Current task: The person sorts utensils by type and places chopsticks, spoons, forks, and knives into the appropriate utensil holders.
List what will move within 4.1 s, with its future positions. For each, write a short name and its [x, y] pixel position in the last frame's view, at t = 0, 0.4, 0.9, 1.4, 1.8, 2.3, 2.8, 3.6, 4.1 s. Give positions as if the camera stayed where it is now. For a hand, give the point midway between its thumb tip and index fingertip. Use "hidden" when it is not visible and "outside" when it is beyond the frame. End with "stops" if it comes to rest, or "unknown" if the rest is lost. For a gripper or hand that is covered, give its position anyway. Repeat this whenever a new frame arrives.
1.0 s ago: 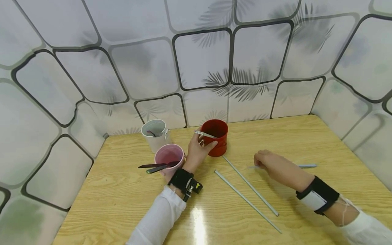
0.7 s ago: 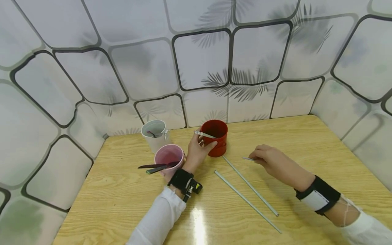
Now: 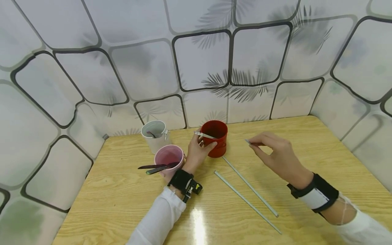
light blue chopstick: [247, 142] [251, 139] [246, 130] [238, 127] [227, 133] [218, 134] [212, 135] [207, 136] [204, 135]
right hand: [247, 145] [251, 135] [252, 128] [244, 126] [230, 132] [217, 135] [214, 137] [210, 140] [210, 145]

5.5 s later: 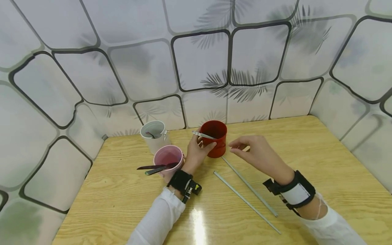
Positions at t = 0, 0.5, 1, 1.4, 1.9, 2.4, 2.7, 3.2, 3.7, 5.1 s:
pale green chopstick: [249, 186] [249, 186] [249, 186] [250, 187] [249, 187] [228, 170] [225, 168] [220, 162] [220, 154] [241, 148]
right hand: [230, 149] [233, 156] [234, 166] [234, 170] [234, 172] [235, 174] [234, 173] [230, 167] [225, 160] [242, 148]

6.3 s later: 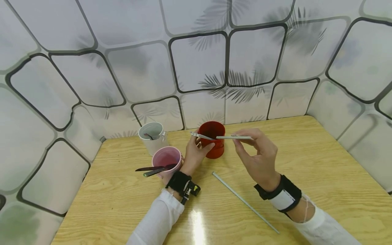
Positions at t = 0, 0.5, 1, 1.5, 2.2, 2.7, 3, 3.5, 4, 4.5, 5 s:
pale green chopstick: [234, 137] [225, 136] [211, 133] [205, 137] [203, 136] hidden hidden hidden hidden hidden hidden
right hand: [236, 138] [223, 137] [213, 137] [210, 140] [213, 140] [222, 143] [224, 147] [225, 152] [220, 166] [218, 172] [220, 180]

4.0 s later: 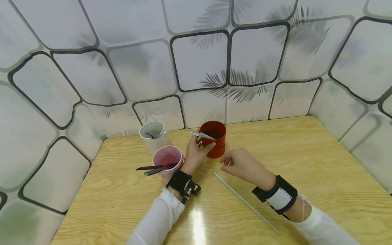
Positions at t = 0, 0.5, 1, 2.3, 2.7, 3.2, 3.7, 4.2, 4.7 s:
pale green chopstick: [246, 202] [246, 202] [245, 202] [220, 178] [219, 172] [218, 160] [221, 146] [229, 144] [239, 142]
right hand: [221, 166] [219, 171] [221, 180] [225, 179] [224, 172] [221, 162] [224, 151] [229, 145] [246, 142]

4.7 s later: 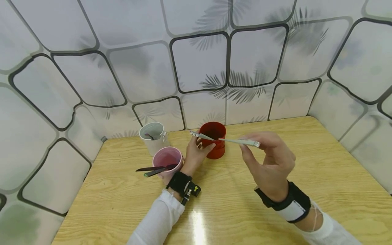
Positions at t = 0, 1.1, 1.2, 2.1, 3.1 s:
pale green chopstick: [239, 142] [216, 128] [215, 129] [202, 136] [196, 131]
right hand: [245, 142] [217, 131] [216, 132] [208, 139] [203, 144]

